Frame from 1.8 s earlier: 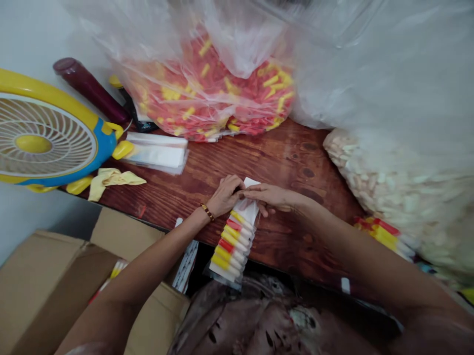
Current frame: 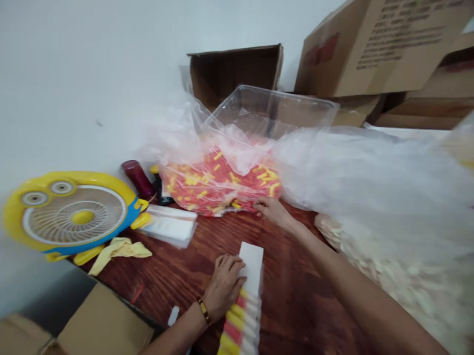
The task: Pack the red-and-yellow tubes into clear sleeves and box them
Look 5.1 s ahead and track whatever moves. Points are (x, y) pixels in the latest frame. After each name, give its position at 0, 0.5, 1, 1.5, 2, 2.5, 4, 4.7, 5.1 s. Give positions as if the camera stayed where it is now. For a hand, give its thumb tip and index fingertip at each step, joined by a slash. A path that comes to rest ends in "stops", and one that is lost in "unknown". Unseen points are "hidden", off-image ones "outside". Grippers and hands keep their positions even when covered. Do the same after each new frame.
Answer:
clear sleeve of red-and-yellow tubes: (241, 323) (234, 283) (234, 283) (234, 283) (234, 283) (234, 283) (236, 328) stops
white cardboard strip: (245, 296) (245, 261) (245, 261) (245, 261) (245, 261) (245, 261) (238, 307) stops
clear plastic tub: (270, 123) (270, 123) (269, 121) (280, 95) (235, 98) (215, 115) (214, 134) stops
small red cap: hidden hidden hidden hidden hidden hidden (251, 256) (258, 248) (245, 267)
left hand: (239, 273)/(245, 266) (198, 176)/(191, 164) (185, 146)/(178, 134) (185, 205)/(194, 203) (210, 213)/(204, 197) unknown
right hand: (255, 206)/(254, 210) (239, 179)/(236, 176) (286, 163)/(282, 162) (300, 151)/(301, 152) (264, 141)/(264, 142) (241, 143)/(240, 144) (251, 249)/(249, 251) (260, 244)/(262, 242) (243, 258)/(244, 265)

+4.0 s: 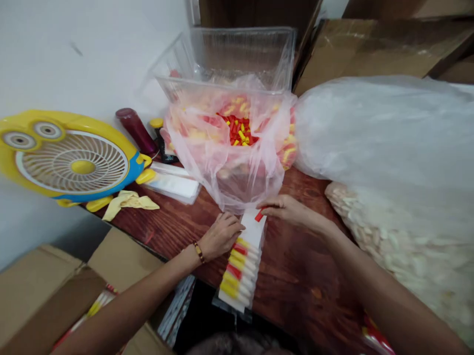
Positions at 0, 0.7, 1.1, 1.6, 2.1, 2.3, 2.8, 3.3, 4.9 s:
clear sleeve of red-and-yellow tubes: (240, 270) (241, 269) (241, 271) (240, 273) (230, 273) (230, 273) (236, 277) (237, 285) (233, 304)
white cardboard strip: (244, 256) (244, 256) (242, 258) (242, 257) (235, 257) (234, 258) (243, 261) (251, 266) (297, 218)
small red cap: (259, 216) (265, 209) (250, 225) (246, 237) (244, 241) (249, 241) (258, 241) (271, 238) hidden
left hand: (240, 230)/(245, 229) (247, 218)/(247, 215) (248, 217)/(246, 217) (246, 220)/(244, 220) (249, 218)/(246, 219) (241, 227)/(237, 224) (250, 241)/(240, 240) (252, 249)/(245, 245) (242, 264)/(231, 265)
right hand: (260, 210)/(257, 211) (268, 206)/(270, 205) (249, 217)/(249, 223) (247, 229)/(247, 230) (245, 233)/(251, 231) (248, 233)/(251, 229) (265, 235)/(266, 236) (277, 240)/(275, 239) (342, 202)/(346, 203)

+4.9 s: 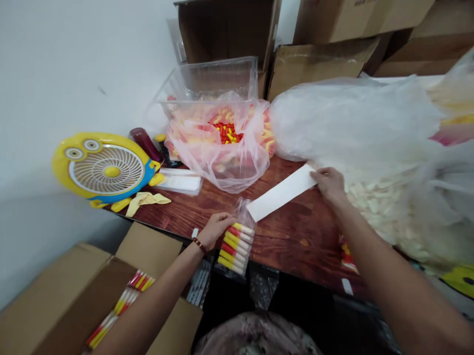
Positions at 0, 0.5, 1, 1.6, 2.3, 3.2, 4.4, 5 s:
clear sleeve of red-and-yellow tubes: (236, 245) (257, 252) (256, 263) (263, 277) (259, 287) (266, 315) (245, 319) (268, 318)
white cardboard strip: (282, 192) (256, 203) stops
left hand: (239, 219)/(233, 225) (257, 222)/(246, 225) (259, 224)/(250, 232) (265, 238)/(256, 244) (260, 247)/(256, 252) (263, 276)/(259, 275) (233, 314)/(228, 296) (255, 295)/(257, 290)
right hand: (310, 172)/(313, 172) (253, 232)/(259, 230) (260, 233)/(265, 238) (264, 244)/(267, 247) (270, 255)/(271, 266) (297, 298)/(298, 287) (254, 324)/(254, 326) (282, 327)/(270, 312)

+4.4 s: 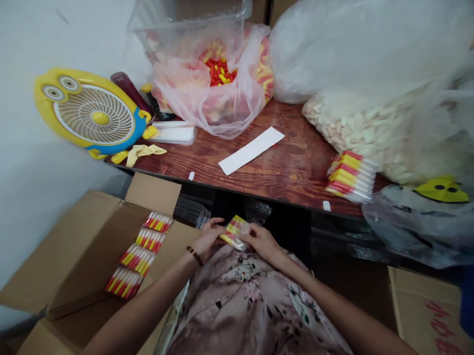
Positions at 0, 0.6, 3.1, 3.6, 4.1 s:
clear sleeve of red-and-yellow tubes: (236, 233) (254, 227) hidden hidden hidden
stack of filled tube packs: (351, 176) (351, 176) hidden (110, 289) (141, 299)
left hand: (227, 229)/(223, 220) (244, 212)/(246, 212) unknown
right hand: (243, 235)/(244, 238) (265, 230)/(255, 223) unknown

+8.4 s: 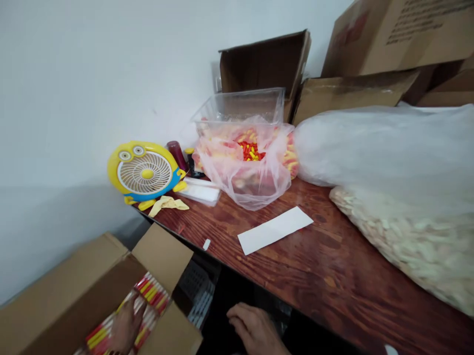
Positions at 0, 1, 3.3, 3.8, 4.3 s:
white cardboard strip: (275, 230) (274, 228) (269, 177) (276, 179) (285, 182)
pink plastic bag of red and yellow caps: (247, 161) (255, 152) hidden (254, 149) (250, 154)
left hand: (143, 292)/(148, 280) (252, 194)/(253, 179) unknown
right hand: (236, 317)/(226, 321) (305, 216)/(310, 217) (289, 181)/(289, 177) (286, 176)/(285, 178) (272, 188)/(271, 189)

